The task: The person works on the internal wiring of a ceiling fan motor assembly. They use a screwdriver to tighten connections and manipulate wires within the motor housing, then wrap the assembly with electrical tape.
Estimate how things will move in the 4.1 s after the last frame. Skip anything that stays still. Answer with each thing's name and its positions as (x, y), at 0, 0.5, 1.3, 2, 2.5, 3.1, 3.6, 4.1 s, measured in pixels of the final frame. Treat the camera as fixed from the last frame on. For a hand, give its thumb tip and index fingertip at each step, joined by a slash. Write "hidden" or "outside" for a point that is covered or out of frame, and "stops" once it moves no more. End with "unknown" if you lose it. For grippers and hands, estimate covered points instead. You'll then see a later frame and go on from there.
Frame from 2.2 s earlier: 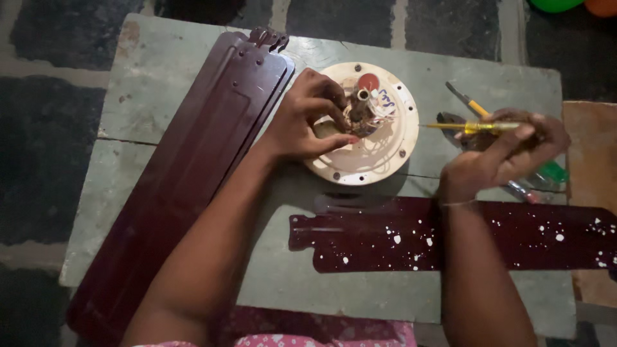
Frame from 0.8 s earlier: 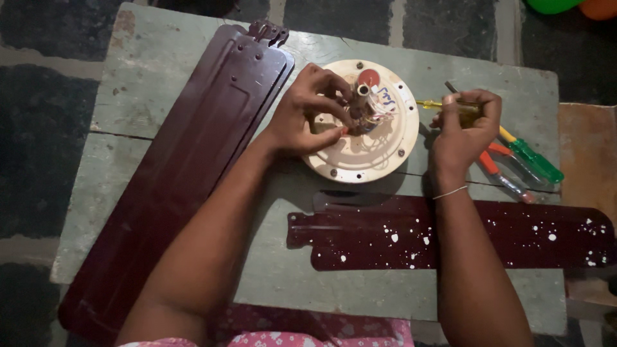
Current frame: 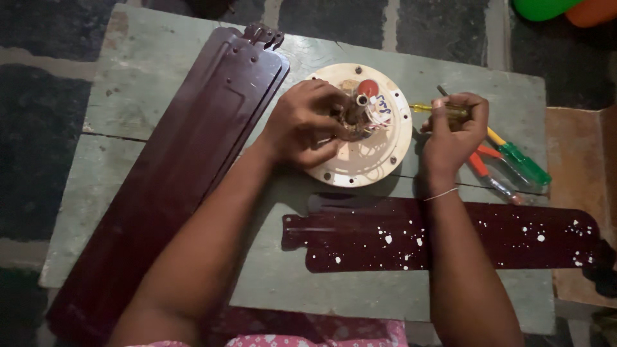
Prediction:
left hand: (334, 145)/(345, 137) (325, 139)/(341, 133) (322, 84)/(326, 87) (305, 65)/(302, 67) (310, 68)/(309, 72) (342, 145)/(325, 53) (338, 108)/(331, 76) (299, 62)/(312, 26)

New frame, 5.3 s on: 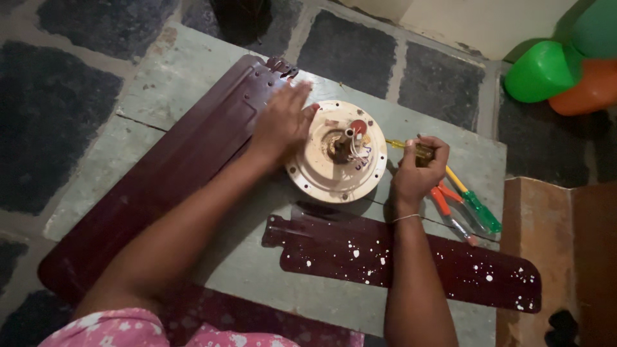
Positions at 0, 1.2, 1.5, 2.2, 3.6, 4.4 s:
cream ceiling fan motor: (337, 152) (336, 151) (334, 150) (337, 152) (339, 154) (332, 135)
small yellow screwdriver: (407, 147) (408, 147) (408, 146) (407, 147) hidden (378, 161)
left hand: (317, 102)/(311, 81) (329, 186)/(329, 166) (324, 185)/(346, 168) (326, 168)/(321, 166) (328, 123)/(333, 105) (321, 96)/(330, 80)
right hand: (409, 140)/(421, 140) (411, 141)/(422, 141) (410, 140)/(421, 140) (411, 141)/(423, 140) (392, 150)/(402, 146) (336, 179)/(338, 172)

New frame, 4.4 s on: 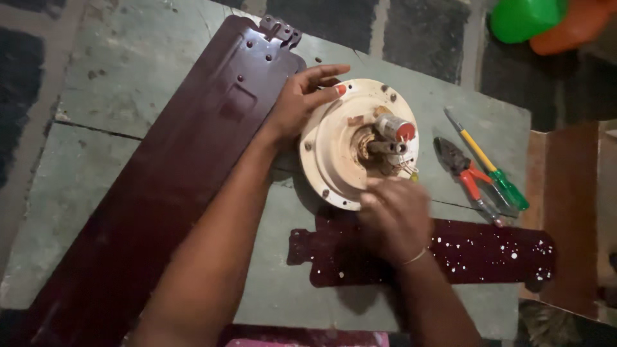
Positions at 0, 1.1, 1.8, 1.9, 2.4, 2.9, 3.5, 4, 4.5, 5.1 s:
cream ceiling fan motor: (359, 144) (358, 147) (359, 144) (357, 143) (358, 146) (361, 148) (361, 149) (358, 147) (358, 148) (359, 156)
silver capacitor with red end: (396, 128) (396, 128) (396, 128) (396, 128) (396, 128) (358, 110) (355, 97) (355, 96) (354, 91) (351, 102)
left hand: (341, 93)/(348, 70) (339, 93)/(348, 76) (338, 92)/(346, 72) (338, 92)/(345, 71) (351, 111)/(364, 69) (358, 127)/(369, 95) (356, 118)/(360, 84) (355, 118)/(361, 84) (355, 115)/(358, 80) (348, 116)/(353, 90)
right hand: (370, 201)/(375, 196) (378, 166)/(390, 161) (382, 161)/(421, 133) (396, 159)/(434, 132) (390, 169)/(395, 144) (372, 170)/(385, 132) (397, 172)/(416, 149) (399, 176)/(407, 154) (405, 172)/(402, 159) (455, 147)/(462, 146)

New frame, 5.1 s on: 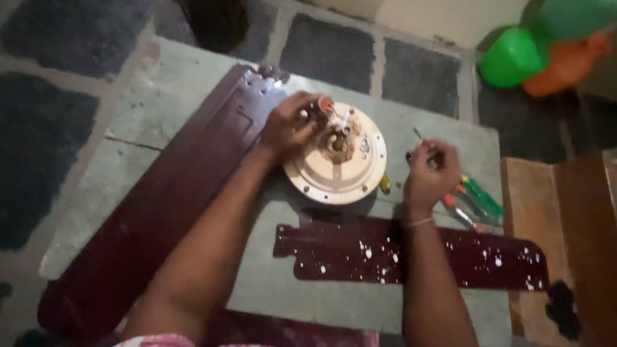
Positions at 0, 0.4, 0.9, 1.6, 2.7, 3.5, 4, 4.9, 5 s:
cream ceiling fan motor: (335, 153) (332, 150) (333, 150) (335, 141) stops
silver capacitor with red end: (322, 107) (329, 109) (337, 105) (367, 106) (341, 130) (351, 129) (354, 124) (350, 124) (347, 126)
left hand: (321, 120)/(323, 97) (313, 123)/(316, 102) (315, 122)/(320, 99) (352, 141)/(365, 120) (333, 126)/(347, 101) (339, 128)/(348, 110) (340, 137)/(347, 110) (341, 127)/(344, 111) (339, 127)/(345, 110)
right hand: (419, 140)/(424, 138) (402, 182)/(404, 174) (456, 147)/(461, 149) (350, 153)/(387, 118) (346, 156)/(366, 145) (356, 157)/(374, 142) (368, 153)/(376, 125) (352, 153)/(374, 129) (348, 157)/(373, 132)

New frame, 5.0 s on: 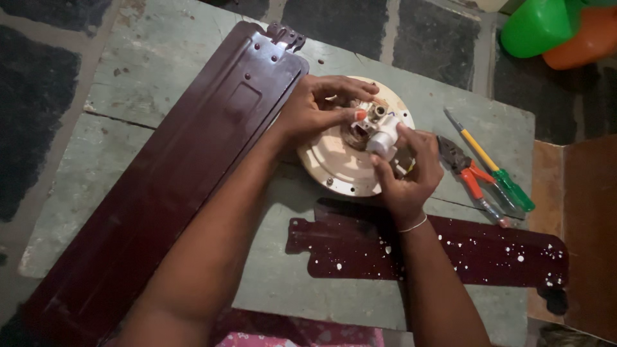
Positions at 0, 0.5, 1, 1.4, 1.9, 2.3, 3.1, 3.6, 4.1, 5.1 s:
cream ceiling fan motor: (355, 137) (355, 139) (356, 135) (359, 136) (363, 136) stops
silver capacitor with red end: (385, 136) (361, 141) (347, 136) (353, 127) (386, 141) (385, 141) (395, 134) (398, 127) (399, 128) (387, 145)
left hand: (360, 117)/(369, 98) (360, 109)/(365, 94) (356, 105)/(362, 90) (351, 98)/(363, 83) (360, 125)/(367, 101) (366, 126)/(378, 93) (369, 128)/(377, 95) (369, 122)/(377, 95) (366, 122)/(370, 102) (332, 86)/(331, 77)
right hand: (369, 152)/(399, 125) (348, 170)/(362, 155) (322, 189)/(314, 176) (325, 183)/(317, 173) (394, 167)/(408, 161) (354, 189)/(411, 164) (385, 145)/(404, 116) (390, 143)/(408, 117) (385, 147)/(407, 113) (374, 158)/(399, 141)

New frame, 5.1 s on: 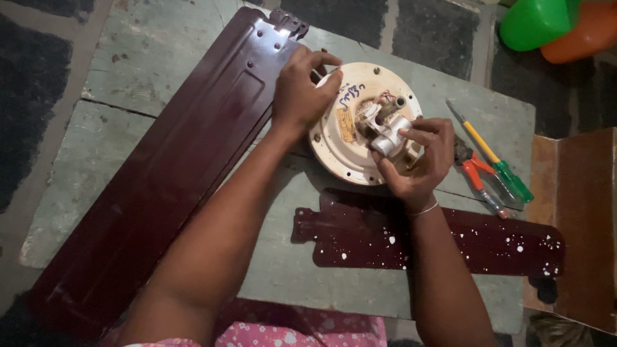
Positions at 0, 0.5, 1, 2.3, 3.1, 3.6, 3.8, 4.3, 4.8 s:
silver capacitor with red end: (391, 137) (388, 137) (384, 135) (401, 121) (404, 118) (401, 122) stops
left hand: (336, 76)/(335, 66) (360, 86)/(376, 71) (379, 107)/(399, 94) (370, 121)/(388, 87) (375, 120)/(390, 87) (372, 120)/(389, 86) (372, 120)/(387, 86) (371, 120)/(388, 91) (367, 119)/(382, 91)
right hand: (378, 150)/(404, 132) (375, 150)/(400, 133) (372, 149)/(396, 129) (393, 136)/(412, 117) (400, 134)/(417, 114) (395, 138)/(413, 118) (395, 139)/(414, 118) (406, 134)/(419, 117) (465, 147)/(469, 139)

